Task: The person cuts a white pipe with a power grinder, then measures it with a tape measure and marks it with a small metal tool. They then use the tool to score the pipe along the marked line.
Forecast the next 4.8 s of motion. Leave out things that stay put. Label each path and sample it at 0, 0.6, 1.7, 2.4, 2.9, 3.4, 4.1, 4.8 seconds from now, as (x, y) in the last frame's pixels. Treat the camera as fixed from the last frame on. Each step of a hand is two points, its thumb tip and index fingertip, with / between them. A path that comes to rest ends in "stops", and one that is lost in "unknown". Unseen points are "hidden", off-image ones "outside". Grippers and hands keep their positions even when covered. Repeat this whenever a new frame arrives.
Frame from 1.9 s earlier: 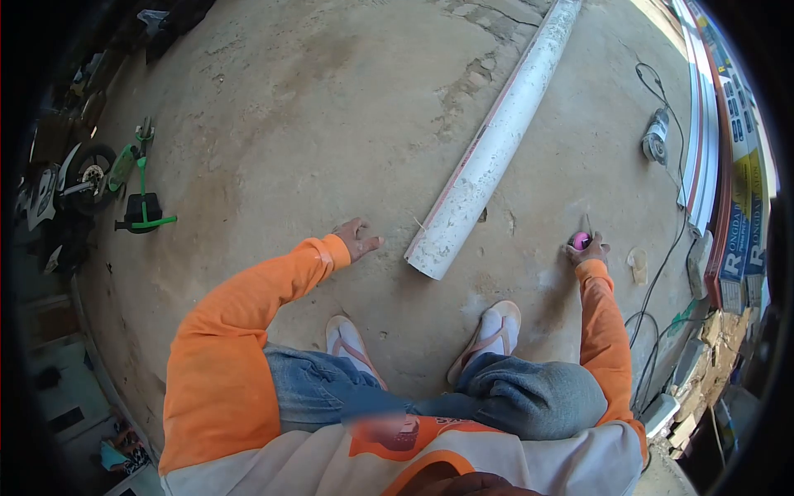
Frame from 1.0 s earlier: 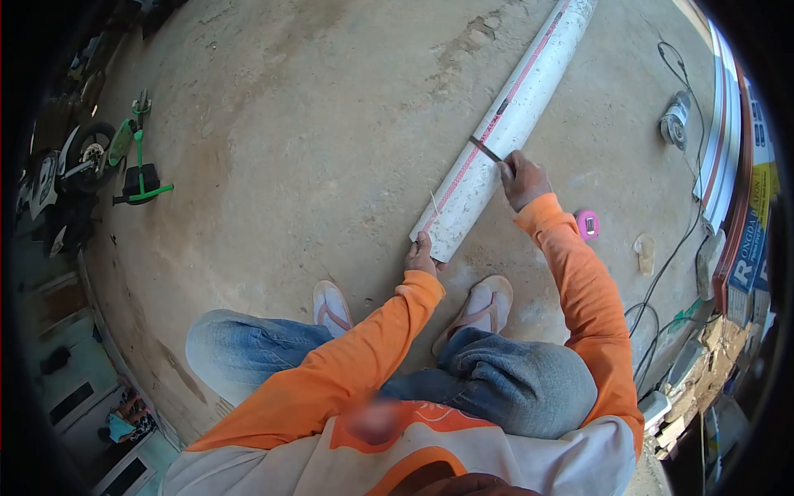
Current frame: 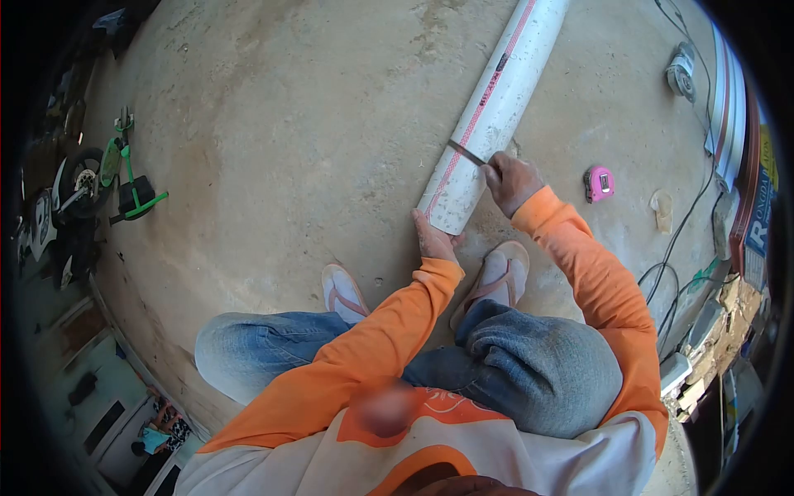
long white pipe with red stripe: (499, 109) (499, 104) (491, 121) (491, 113) (496, 119) (492, 114) (501, 90) (506, 96)
small flat metal blade: (470, 155) (446, 201) (482, 134) (467, 164) (502, 128) (482, 141) (460, 152) (519, 72)
left hand: (410, 207)/(433, 197) (420, 211)/(443, 202) (409, 207)/(425, 201) (405, 199)/(421, 198) (413, 210)/(428, 205) (412, 202)/(421, 197) (436, 208)/(446, 205) (458, 218)/(465, 231)
right hand: (486, 167)/(493, 171) (467, 199)/(475, 198) (484, 166)/(490, 169) (485, 177)/(488, 176) (487, 182)/(492, 185) (496, 157)/(501, 167) (490, 135)/(497, 140) (513, 111)/(517, 120)

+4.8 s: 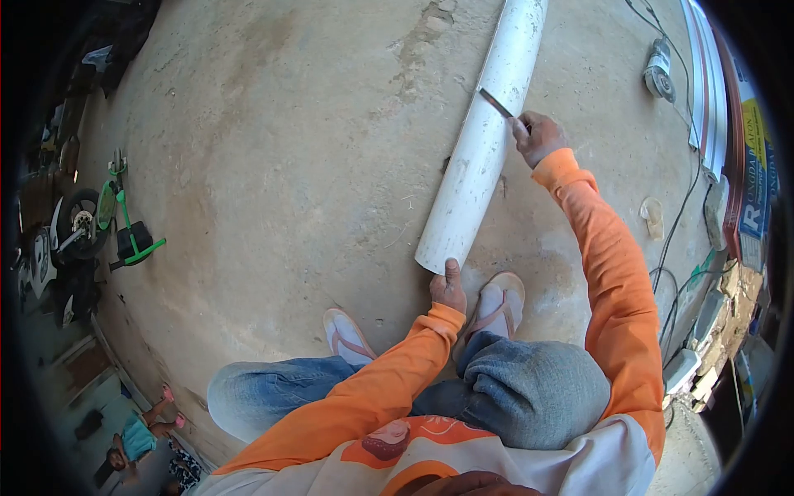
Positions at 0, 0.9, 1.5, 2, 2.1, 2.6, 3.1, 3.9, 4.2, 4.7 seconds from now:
long white pipe with red stripe: (488, 131) (492, 133) (486, 129) (493, 120) (498, 121) (509, 131) (493, 145) (502, 126) (505, 121) (501, 118)
small flat metal blade: (499, 107) (488, 114) (497, 106) (540, 60) (512, 81) (539, 87) (444, 223) (507, 77) (519, 52) (533, 42)
left hand: (450, 259)/(458, 268) (465, 263)/(467, 266) (439, 252)/(448, 261) (410, 288)/(412, 295) (415, 289)/(380, 283) (485, 251)/(440, 206) (455, 294)/(415, 256) (460, 292)/(421, 254) (458, 292)/(418, 253) (452, 293)/(416, 247)
right hand: (496, 147)/(501, 155) (494, 145)/(501, 148) (512, 123)/(515, 129) (544, 81)/(544, 85) (533, 99)/(531, 92) (553, 119)/(543, 97) (481, 230)/(455, 223) (523, 107)/(505, 93) (537, 77)/(525, 60) (543, 62)/(532, 44)

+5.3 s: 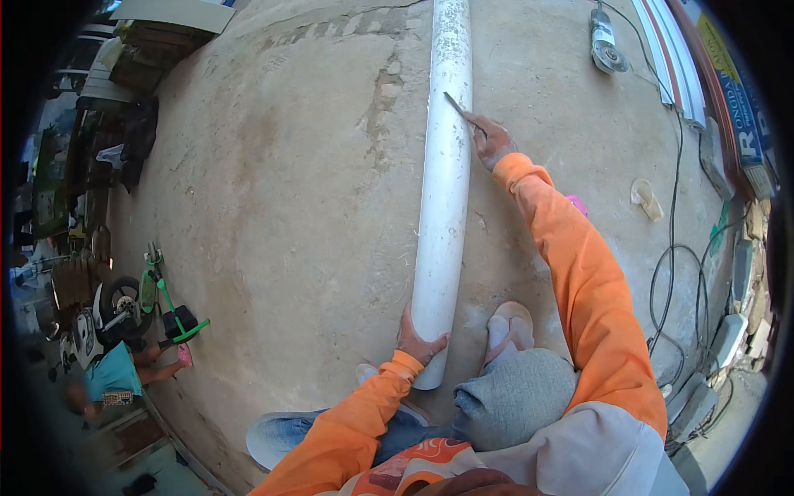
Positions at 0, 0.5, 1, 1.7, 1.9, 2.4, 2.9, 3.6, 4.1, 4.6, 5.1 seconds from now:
long white pipe with red stripe: (447, 171) (446, 176) (451, 170) (387, 145) (365, 157) (348, 239) (348, 247) (354, 239) (362, 237) (355, 241) (354, 251)
small flat metal blade: (458, 107) (467, 108) (492, 96) (501, 111) (484, 113) (370, 232) (352, 189) (356, 183) (354, 207) (332, 311) (342, 224)
left hand: (447, 334)/(414, 298) (448, 336)/(413, 300) (455, 329)/(411, 295) (387, 284)/(348, 238) (358, 329)/(326, 287) (354, 401)/(319, 379) (356, 387)/(321, 375) (359, 384)/(324, 373) (352, 389)/(326, 364) (347, 387)/(327, 360) (342, 387)/(328, 364)
right hand: (477, 127)/(464, 110) (486, 128)/(472, 110) (503, 109)/(498, 97) (512, 123)/(508, 113) (500, 128)/(496, 119) (401, 242)/(383, 229) (377, 217)/(354, 206) (372, 205)/(358, 196) (384, 226)/(362, 214) (359, 293)/(337, 293) (371, 241)/(351, 228)

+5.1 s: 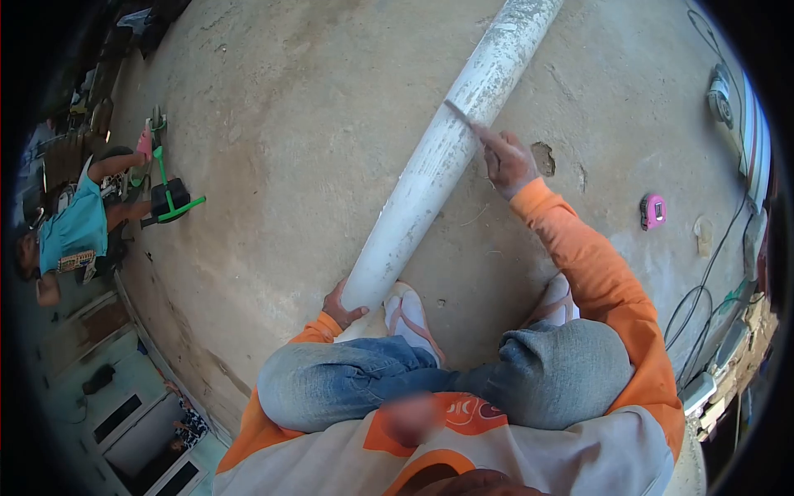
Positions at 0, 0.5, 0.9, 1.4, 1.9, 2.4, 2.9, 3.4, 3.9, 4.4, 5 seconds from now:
long white pipe with red stripe: (444, 151) (454, 132) (467, 122) (473, 109) (473, 114) (481, 109) (501, 92) (520, 64) (491, 117) (485, 133) (491, 124)
small flat metal blade: (460, 114) (496, 69) (457, 98) (426, 183) (485, 76) (522, 39) (471, 91) (574, 83) (436, 178) (516, 75) (519, 67)
left hand: (366, 309)/(353, 276) (362, 302)/(351, 272) (371, 308)/(353, 277) (371, 308)/(354, 277) (373, 311)/(355, 281) (374, 310)/(354, 280) (386, 313)/(350, 279) (430, 253)/(393, 200) (372, 334)/(341, 302) stops
right hand: (488, 148)/(473, 123) (511, 106)/(498, 84) (492, 125)/(473, 103) (491, 135)/(473, 113) (511, 108)/(497, 82) (544, 69)/(527, 43) (511, 118)/(483, 95) (589, 108)/(585, 89) (479, 200)/(450, 180) (524, 118)/(510, 98) (538, 85)/(526, 70)

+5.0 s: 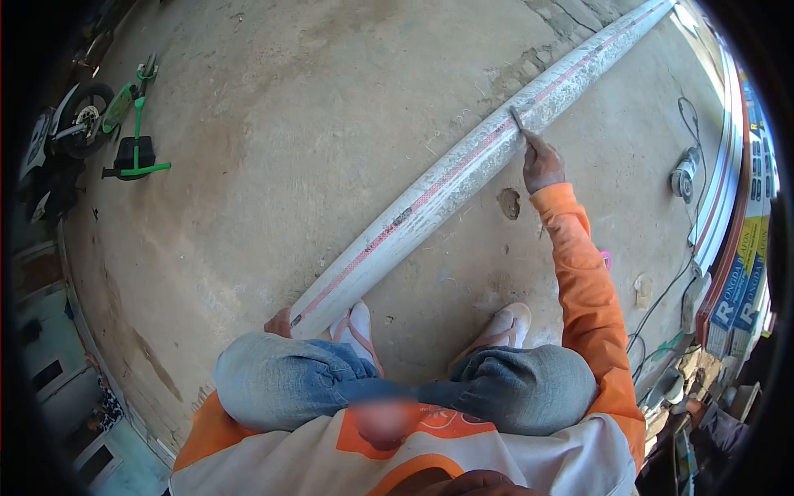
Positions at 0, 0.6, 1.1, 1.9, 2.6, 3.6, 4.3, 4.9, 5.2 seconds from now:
long white pipe with red stripe: (471, 164) (466, 170) (455, 173) (454, 173) (456, 171) (471, 155) (509, 137) (485, 157) (473, 163)
small flat metal blade: (519, 122) (405, 233) (418, 209) (390, 230) (525, 122) (419, 207) (486, 152) (564, 117) (443, 181)
left hand: (313, 340)/(291, 302) (310, 337)/(290, 299) (308, 338)/(288, 300) (309, 333)/(291, 295) (307, 333)/(289, 295) (305, 331)/(283, 292) (397, 271)/(377, 214) (343, 322)/(325, 285) (330, 329)/(312, 293)
right hand: (530, 141)/(524, 126) (449, 240)/(434, 221) (446, 237)/(429, 218) (422, 253)/(402, 233) (530, 149)/(528, 130) (469, 206)/(455, 189) (507, 186)/(495, 164) (563, 141)/(558, 128) (477, 205)/(462, 188)

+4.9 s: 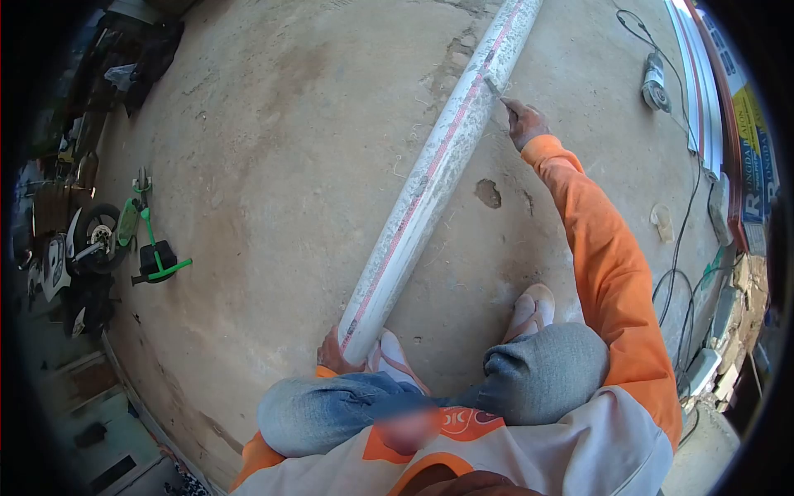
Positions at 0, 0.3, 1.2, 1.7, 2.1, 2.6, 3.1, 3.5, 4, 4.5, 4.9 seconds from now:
long white pipe with red stripe: (444, 161) (439, 171) (429, 189) (430, 177) (429, 173) (431, 167) (434, 161) (427, 171) (435, 172) (447, 175) (442, 192)
small flat metal blade: (495, 91) (405, 200) (422, 179) (466, 111) (463, 118) (474, 98) (442, 117) (515, 54) (429, 155) (459, 119) (433, 155)
left hand: (367, 352)/(341, 324) (360, 362)/(334, 335) (376, 342)/(341, 313) (369, 343)/(337, 308) (365, 342)/(333, 305) (362, 343)/(333, 306) (359, 342)/(330, 306) (361, 341)/(329, 304) (378, 316)/(351, 271) (346, 387)/(315, 355) (346, 398)/(313, 369)
right hand: (504, 113)/(494, 103) (446, 209)/(424, 199) (451, 199)/(438, 186) (479, 141)/(470, 124) (479, 139)/(472, 122) (486, 125)/(476, 111) (462, 135)/(451, 122) (515, 71)/(514, 64) (457, 177)/(439, 160) (478, 137)/(465, 123) (455, 174)/(441, 159)

